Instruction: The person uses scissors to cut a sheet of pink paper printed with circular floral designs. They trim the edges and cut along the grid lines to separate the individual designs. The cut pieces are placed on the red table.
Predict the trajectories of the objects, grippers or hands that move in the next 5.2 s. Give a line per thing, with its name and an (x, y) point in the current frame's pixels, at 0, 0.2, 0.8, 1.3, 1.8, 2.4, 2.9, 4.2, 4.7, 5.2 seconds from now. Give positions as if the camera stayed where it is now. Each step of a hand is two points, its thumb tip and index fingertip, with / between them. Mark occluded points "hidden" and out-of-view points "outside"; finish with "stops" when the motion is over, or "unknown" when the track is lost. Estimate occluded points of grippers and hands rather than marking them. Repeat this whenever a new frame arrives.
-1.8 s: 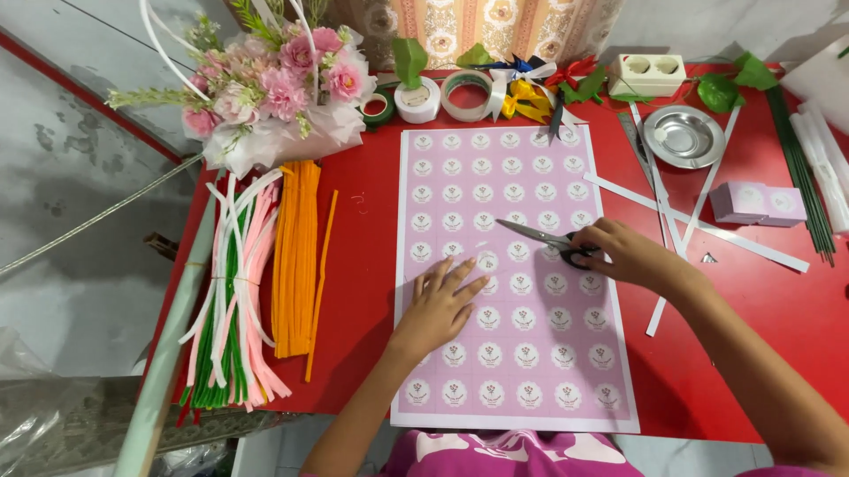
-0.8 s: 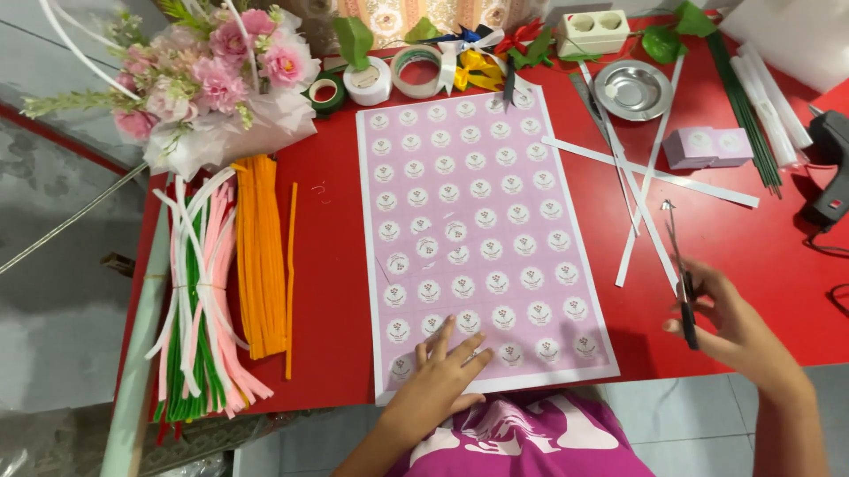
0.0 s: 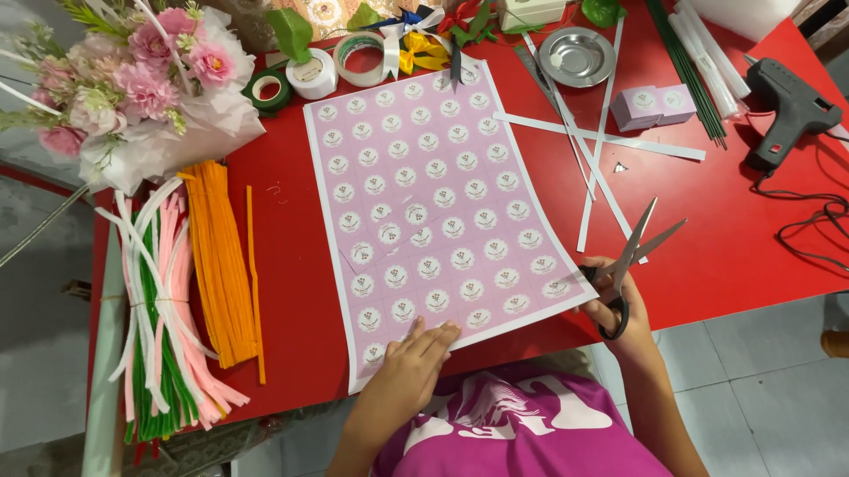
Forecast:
black-handled scissors: (621, 266) (623, 267) (628, 269) (634, 266) (636, 266) (634, 265) (635, 268) (629, 287) (633, 280) (598, 226)
left hand: (436, 361)/(458, 330) (438, 362)/(459, 331) (433, 363)/(458, 331) (435, 362)/(457, 332) (439, 361)/(458, 331) (439, 361)/(457, 332) (450, 363)/(461, 333) (573, 333)/(564, 281) (556, 330)/(570, 301) (550, 326)/(583, 302)
right hand: (587, 301)/(585, 265) (584, 304)/(584, 264) (584, 302)/(586, 268) (593, 306)/(591, 266) (590, 301)/(592, 268) (590, 300)/(592, 267) (588, 304)/(591, 271) (589, 320)/(588, 289) (605, 302)/(605, 266) (626, 249)/(627, 250)

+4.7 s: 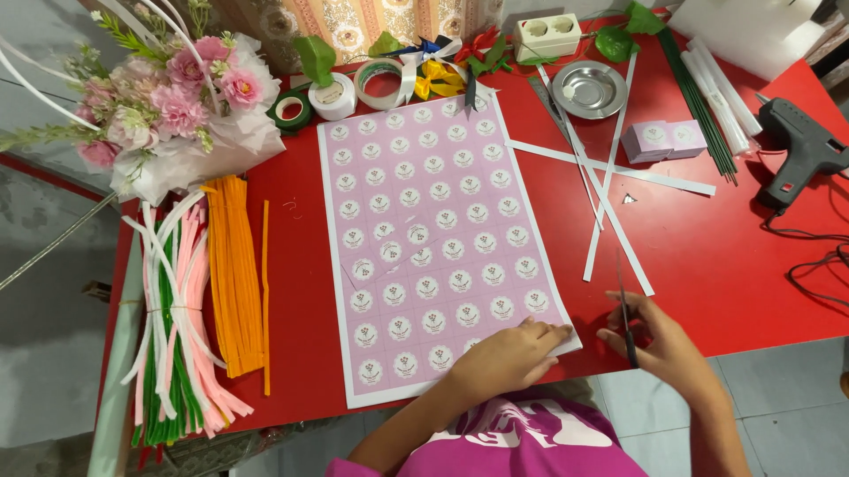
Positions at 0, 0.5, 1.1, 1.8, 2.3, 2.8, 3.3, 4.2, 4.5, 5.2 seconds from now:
black-handled scissors: (625, 318) (596, 259) (604, 261) (622, 258) (622, 258) (622, 258) (622, 258) (622, 258) (622, 258) (597, 255)
pink printed label sheet: (432, 238) (432, 240) (433, 241) (436, 247) (433, 236) (435, 242) (444, 240) (448, 228) (433, 205) (440, 206)
pink strip of three labels: (390, 252) (390, 252) (390, 252) (399, 244) (542, 169) (557, 174) stops
left hand: (552, 361)/(567, 332) (545, 357)/(579, 335) (560, 358)/(560, 341) (553, 357)/(561, 347) (555, 357)/(568, 350) (577, 361)/(595, 343) (447, 341)/(455, 302) (380, 303)/(390, 288) (379, 289)/(384, 268) (374, 271)/(375, 252)
right hand: (603, 336)/(605, 299) (630, 283)/(630, 283) (628, 295)/(620, 248) (416, 259)/(387, 252) (556, 186)/(540, 167) (542, 268)/(531, 270) (552, 251)/(534, 227) (563, 233)/(547, 202) (553, 200)/(536, 176) (631, 302)/(621, 258)

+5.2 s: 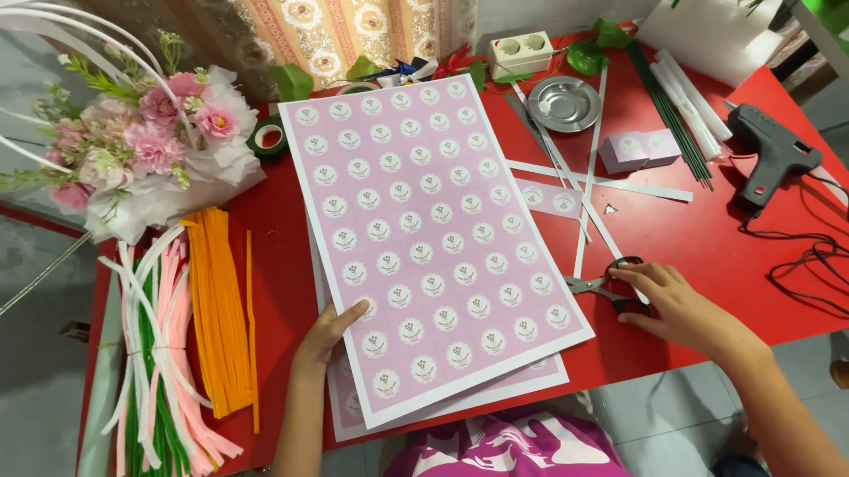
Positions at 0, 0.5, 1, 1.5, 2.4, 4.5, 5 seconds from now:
black-handled scissors: (592, 285) (604, 295) (598, 298) (607, 293) (617, 383) (615, 275) (518, 255)
pink printed label sheet: (430, 233) (429, 229) (425, 239) (424, 247) (424, 248) (391, 325) (397, 331)
left hand: (367, 305)/(366, 282) (358, 303)/(367, 290) (362, 305)/(367, 286) (360, 304)/(362, 282) (348, 304)/(354, 285) unknown
right hand: (623, 318)/(610, 275) (640, 294)/(631, 294) (638, 324)/(630, 293) (635, 324)/(632, 283) (656, 415)/(595, 406) (595, 277)/(599, 264) (514, 250)/(519, 236)

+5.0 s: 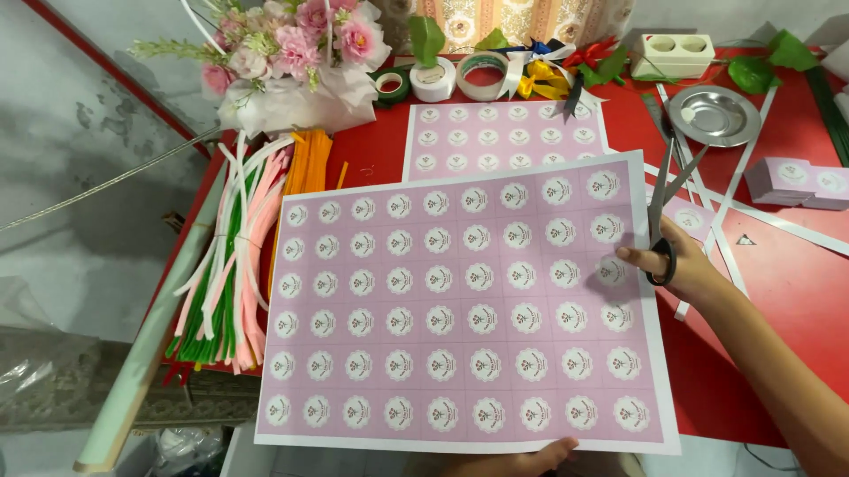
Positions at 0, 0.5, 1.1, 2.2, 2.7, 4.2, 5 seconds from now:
black-handled scissors: (657, 209) (642, 168) (669, 172) (701, 424) (703, 415) stops
pink printed label sheet: (458, 302) (470, 282) (474, 281) (468, 277) stops
right hand: (618, 251)/(626, 239) (610, 205)/(603, 184) (646, 199)/(643, 179) (705, 467)/(681, 453) (716, 456)/(681, 446) (720, 458)/(665, 424) (709, 463)/(671, 413)

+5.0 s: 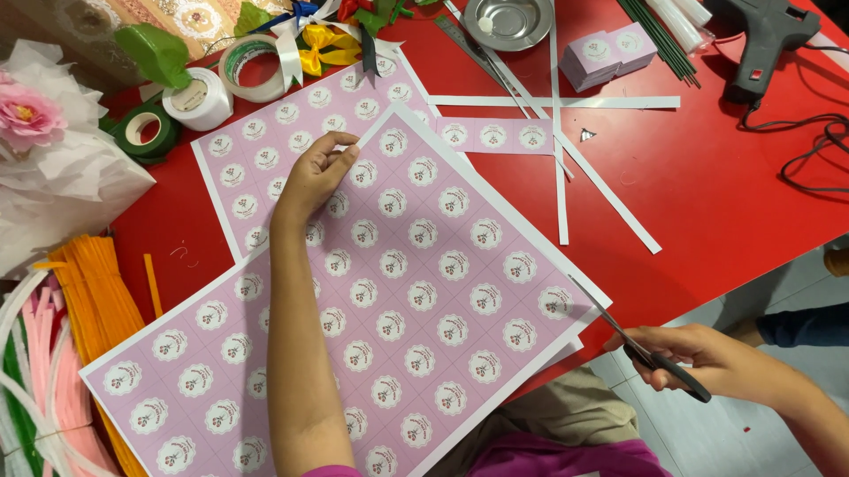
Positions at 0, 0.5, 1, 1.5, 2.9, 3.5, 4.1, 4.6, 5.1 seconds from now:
right hand: (647, 378)/(600, 338) (644, 375)/(602, 343) (643, 377)/(604, 341) (650, 377)/(611, 334) (643, 375)/(606, 334) (646, 375)/(611, 334) (649, 372)/(613, 334) stops

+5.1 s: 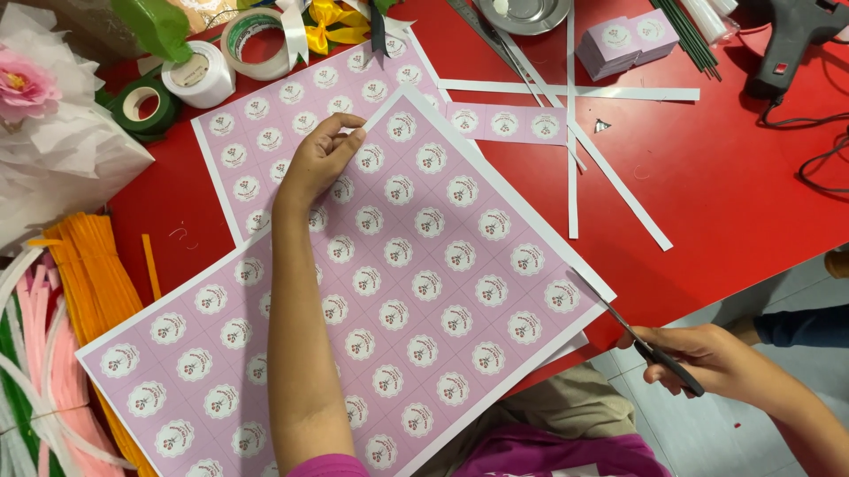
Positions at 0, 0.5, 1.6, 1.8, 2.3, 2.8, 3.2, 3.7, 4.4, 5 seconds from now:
black-handled scissors: (625, 327) (625, 328) (619, 310) (620, 299) (624, 292) (625, 289) (621, 289) stops
right hand: (655, 366)/(622, 327) (658, 364)/(622, 325) (638, 336)/(601, 326) (636, 323)/(602, 316) (645, 321)/(620, 324) (640, 317)/(601, 298) (641, 319)/(602, 299) (640, 318)/(605, 303) stops

